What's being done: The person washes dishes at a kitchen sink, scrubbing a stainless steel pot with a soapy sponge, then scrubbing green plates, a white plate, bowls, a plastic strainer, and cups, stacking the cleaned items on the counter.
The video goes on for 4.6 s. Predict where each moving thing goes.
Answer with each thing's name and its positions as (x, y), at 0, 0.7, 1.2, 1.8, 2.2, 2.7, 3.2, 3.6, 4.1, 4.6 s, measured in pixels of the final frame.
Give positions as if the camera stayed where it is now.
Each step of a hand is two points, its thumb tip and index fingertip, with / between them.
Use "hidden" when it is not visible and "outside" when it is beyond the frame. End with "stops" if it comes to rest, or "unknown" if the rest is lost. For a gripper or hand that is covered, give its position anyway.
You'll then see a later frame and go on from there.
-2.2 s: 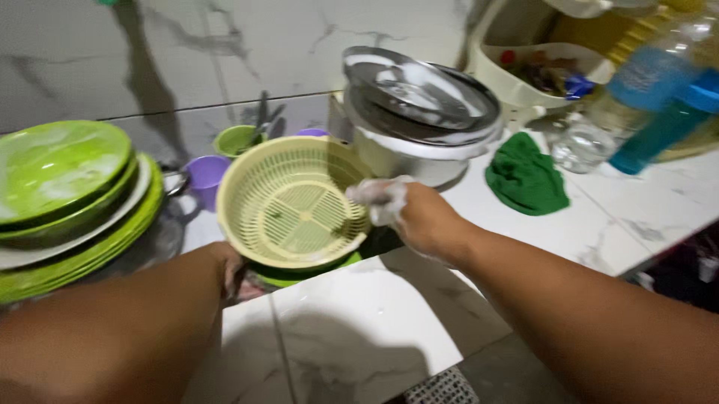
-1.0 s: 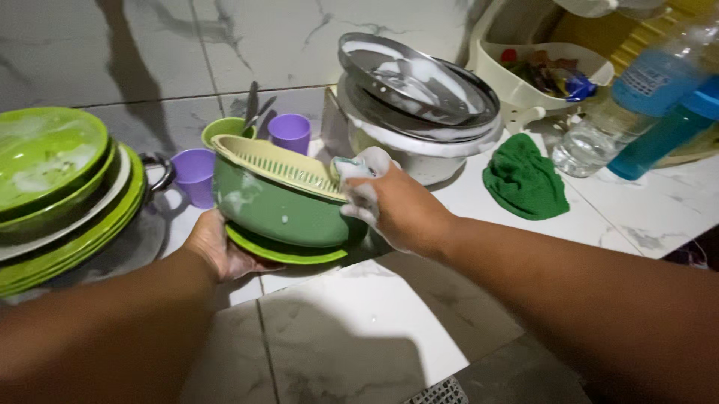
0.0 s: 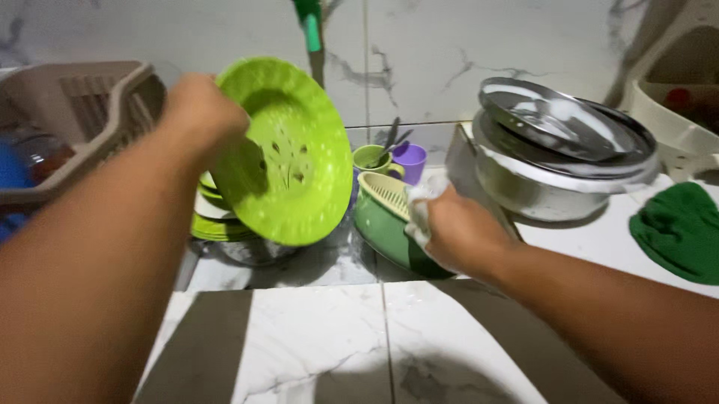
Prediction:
cream plastic strainer with green outer bowl: (395, 222) (468, 213) (409, 260) stops
lime green plate: (281, 151) (388, 217) (394, 186) (394, 200) (396, 204) (376, 159) (331, 177) (383, 194) (409, 119) (245, 146)
soapy yellow-green sponge: (425, 202) (469, 210) (432, 165) (388, 129) (409, 138) (439, 63) (409, 162) (416, 116) (438, 133) (352, 206)
left hand: (243, 138)/(241, 121) (343, 214)/(339, 210) (352, 195)/(369, 189) (333, 209)/(373, 191) (324, 210)/(367, 190) (280, 161)/(297, 190) (265, 143)/(285, 153) (316, 132)/(341, 151) (385, 154)/(387, 151) (254, 176)/(260, 164)
right hand: (413, 234)/(423, 229) (455, 219)/(448, 213) (441, 185)/(429, 165) (365, 183)/(355, 175) (368, 187)/(366, 197) (405, 95)/(410, 78) (400, 168)/(408, 157) (400, 127)/(397, 134) (385, 152)/(380, 138) (354, 185)/(337, 196)

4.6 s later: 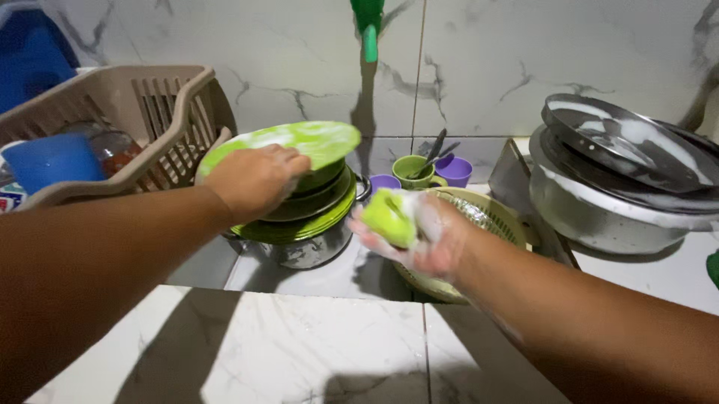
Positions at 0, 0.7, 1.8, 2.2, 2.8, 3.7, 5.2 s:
clear glass plate: (466, 219) (442, 241) (452, 226) (450, 236) (419, 194) (458, 138) (283, 145)
soapy yellow-green sponge: (390, 218) (498, 233) (396, 194) (400, 197) (493, 152) (450, 169) (486, 224)
left hand: (295, 182)/(302, 170) (407, 229)/(407, 234) (396, 204)/(434, 199) (403, 206)/(433, 209) (321, 160)/(335, 177) (437, 174)/(425, 162) (397, 195)/(393, 198)
right hand: (393, 197)/(375, 207) (484, 223)/(482, 215) (420, 231)/(407, 216) (406, 235)/(390, 220) (480, 131)/(468, 150) (412, 135)/(385, 137) (487, 206)/(477, 208)

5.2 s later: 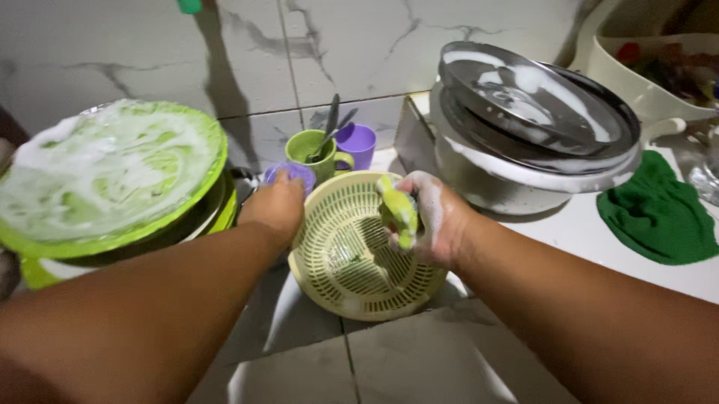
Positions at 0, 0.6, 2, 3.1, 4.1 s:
soapy yellow-green sponge: (399, 210) (364, 209) (254, 166) (329, 127) (264, 180)
purple plastic cup: (290, 177) (343, 235) (294, 252) (70, 142) (70, 142)
metal spoon: (331, 119) (331, 119) hidden hidden (251, 238)
left hand: (295, 188)/(292, 190) (323, 166)/(337, 166) (321, 206)/(326, 208) (230, 112)/(229, 114) (278, 194)/(285, 197)
right hand: (397, 189)/(387, 193) (339, 184)/(336, 170) (242, 195)/(222, 180) (312, 114)/(316, 119) (256, 199)/(243, 187)

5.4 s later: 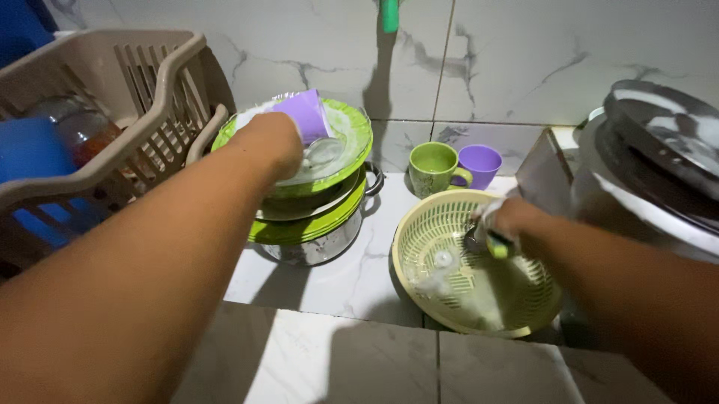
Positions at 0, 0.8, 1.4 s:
soapy yellow-green sponge: (497, 238) (446, 197) (461, 120)
metal spoon: (476, 236) (420, 229) (445, 117)
left hand: (302, 142)/(298, 149) (440, 192)/(439, 198) (443, 158)/(452, 157)
right hand: (478, 214)/(485, 218) (445, 172)/(428, 157) (471, 80)/(452, 104)

